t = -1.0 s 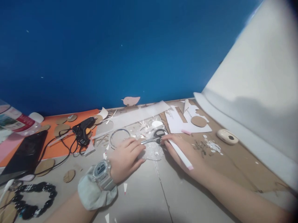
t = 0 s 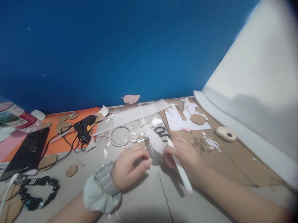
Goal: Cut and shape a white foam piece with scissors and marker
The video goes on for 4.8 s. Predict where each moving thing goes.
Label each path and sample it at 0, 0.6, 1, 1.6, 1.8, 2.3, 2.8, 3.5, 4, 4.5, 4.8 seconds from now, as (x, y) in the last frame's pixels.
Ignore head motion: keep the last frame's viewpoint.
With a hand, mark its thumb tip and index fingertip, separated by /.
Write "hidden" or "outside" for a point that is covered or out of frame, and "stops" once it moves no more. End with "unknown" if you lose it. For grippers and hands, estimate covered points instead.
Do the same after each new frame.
white teardrop foam piece: (156, 140) (156, 155) (153, 152) (153, 154) (156, 151) (159, 159) (155, 162) (157, 162) (156, 162) (169, 176) (167, 175)
white marker with pink end: (179, 166) (186, 164) (187, 161) (188, 159) (190, 153) (185, 152) (175, 156) (185, 150) (177, 155) (184, 150) (184, 151)
left hand: (148, 155)/(148, 161) (155, 158)/(153, 165) (149, 151)/(152, 159) (145, 148)/(142, 159) (149, 154)/(142, 161) (170, 202)/(163, 180) (170, 188)/(166, 179) (169, 191)/(168, 181) (170, 191)/(168, 180) (157, 177)/(154, 168) (167, 183)/(155, 163)
right hand: (167, 152)/(163, 154) (166, 150)/(164, 149) (164, 149)/(167, 156) (163, 148)/(169, 156) (171, 139)/(169, 146) (165, 145)/(164, 147) (159, 154)/(163, 158) (164, 144)/(169, 151) (158, 149)/(162, 153) (166, 136)/(163, 139) (167, 136)/(163, 139)

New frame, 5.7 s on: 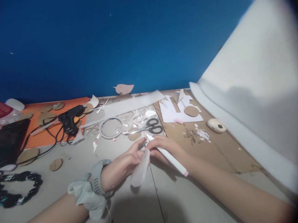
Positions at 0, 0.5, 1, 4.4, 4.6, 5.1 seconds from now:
white teardrop foam piece: (141, 169) (140, 147) (142, 151) (117, 154) (124, 158) (124, 151)
white marker with pink end: (169, 157) (176, 145) (169, 145) hidden (150, 140) (153, 142)
left hand: (145, 156)/(150, 140) (135, 139)/(133, 139) (141, 145)/(137, 144) (122, 135)/(122, 142) (126, 141)/(125, 146) (128, 133)/(129, 129)
right hand: (148, 151)/(146, 152) (159, 135)/(154, 138) (150, 148)/(157, 152) unknown

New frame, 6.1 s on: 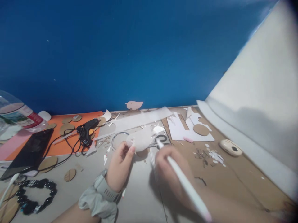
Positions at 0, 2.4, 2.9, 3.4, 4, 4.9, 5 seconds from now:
white teardrop foam piece: (141, 139) (146, 144) (146, 144) (113, 108) (118, 165) (114, 163) (110, 160)
all-white pen: hidden hidden hidden hidden (176, 187) (162, 177) (162, 177)
left hand: (136, 145)/(136, 150) (140, 148)/(140, 154) (139, 149)/(140, 154) (108, 120)/(109, 130) (110, 176)/(111, 182) (108, 176)/(108, 181) (104, 173)/(104, 178)

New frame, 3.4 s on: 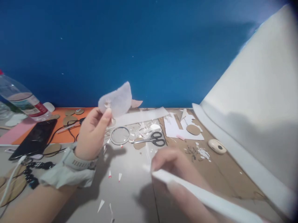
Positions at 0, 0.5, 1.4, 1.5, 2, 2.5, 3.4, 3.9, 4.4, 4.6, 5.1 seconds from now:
white teardrop foam piece: (117, 102) (118, 152) (114, 151) (111, 147) (109, 144) (110, 145) (115, 149) (117, 150) (127, 154) (136, 153) (134, 158)
all-white pen: hidden (165, 172) (154, 161) (154, 161) (154, 161) (154, 161) (154, 161) (154, 161) hidden hidden hidden
left hand: (112, 112)/(112, 120) (111, 159)/(111, 165) (108, 160)/(108, 164) (105, 157)/(105, 162) (103, 155)/(103, 161) (104, 154)/(103, 162) (108, 157)/(107, 164) (111, 158)/(110, 164) (132, 165)/(131, 159) (146, 166)/(144, 153) (135, 146)/(137, 149)
right hand: (156, 173)/(150, 162) (177, 173)/(154, 161) unknown

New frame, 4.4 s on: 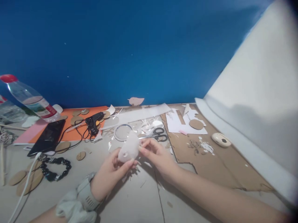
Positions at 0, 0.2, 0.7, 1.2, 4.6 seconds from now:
white teardrop foam piece: (130, 148) (139, 147) (137, 152) (138, 152) (144, 160)
left hand: (135, 158)/(134, 153) (148, 159)/(146, 147) (138, 141)/(139, 144) (138, 143)/(139, 144) (145, 153)/(145, 156)
right hand: (140, 148)/(145, 151) (145, 142)/(148, 146) (141, 147)/(145, 150) (142, 147)/(145, 146) unknown

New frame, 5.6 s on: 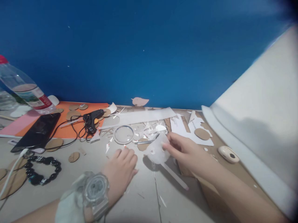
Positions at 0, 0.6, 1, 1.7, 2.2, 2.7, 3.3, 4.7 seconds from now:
white teardrop foam piece: (157, 151) (150, 157) (151, 159) (142, 181) (142, 184) (140, 185) stops
left hand: (136, 169)/(134, 162) (144, 186)/(139, 184) (146, 197)/(135, 178) (136, 152)/(133, 152) (147, 194)/(142, 174) (135, 149)/(130, 151) (128, 139)/(126, 140) (140, 180)/(140, 141)
right hand: (164, 143)/(171, 151) (157, 149)/(163, 157) (157, 149)/(164, 157) (153, 167)/(164, 177) (153, 178)/(155, 181) (152, 177)/(154, 182) (151, 182)/(156, 186) (151, 182)/(160, 183)

